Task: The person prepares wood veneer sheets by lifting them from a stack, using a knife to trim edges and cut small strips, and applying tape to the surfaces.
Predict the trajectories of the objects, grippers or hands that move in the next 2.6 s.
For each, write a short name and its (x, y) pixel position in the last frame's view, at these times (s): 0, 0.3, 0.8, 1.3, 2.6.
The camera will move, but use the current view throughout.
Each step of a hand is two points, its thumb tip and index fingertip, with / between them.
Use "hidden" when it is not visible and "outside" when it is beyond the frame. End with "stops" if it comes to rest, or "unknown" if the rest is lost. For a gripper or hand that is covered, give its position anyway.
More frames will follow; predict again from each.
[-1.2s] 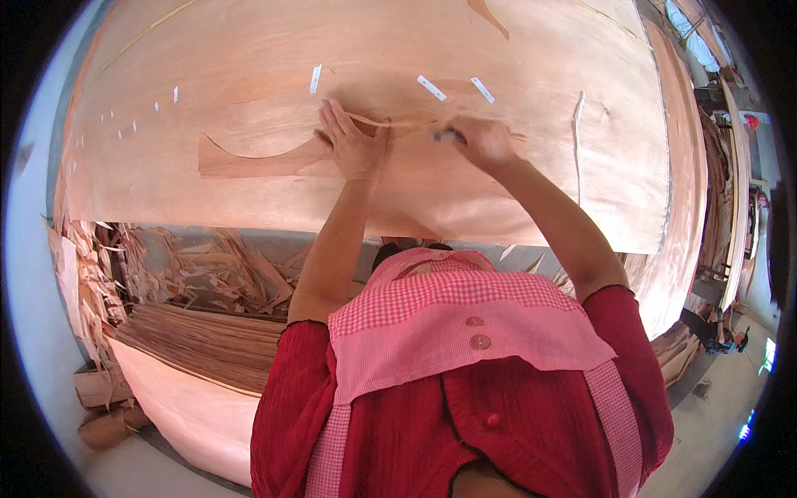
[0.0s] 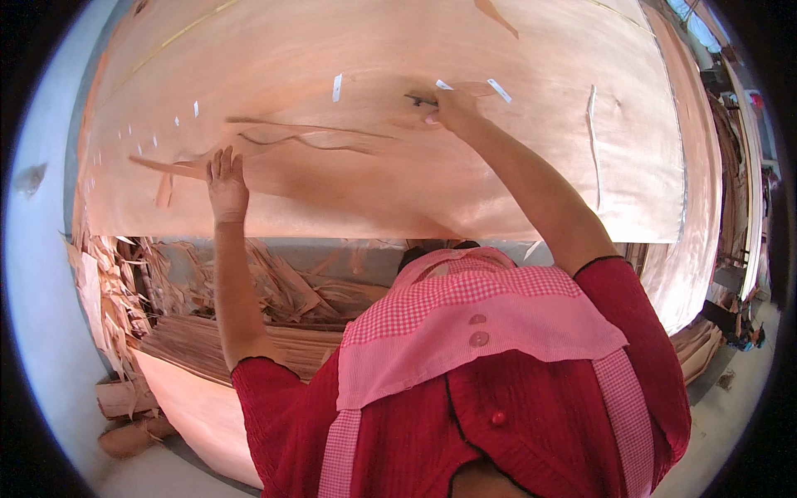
small dark knife: (422, 100) (417, 101) (581, 88) (463, 129) (440, 119)
wide veneer offcut with curved edge: (230, 178) (252, 172) stops
long white tape strip: (594, 147) (594, 147) (588, 145) (542, 178) (468, 174)
left hand: (250, 158)/(257, 142) (426, 135)/(425, 122) (432, 137)/(431, 122) (436, 137)/(448, 119) (377, 149)/(385, 126)
right hand: (428, 116)/(439, 108) (427, 103)/(431, 106) (572, 103)/(577, 110) (458, 149)/(463, 150) (437, 137)/(440, 142)

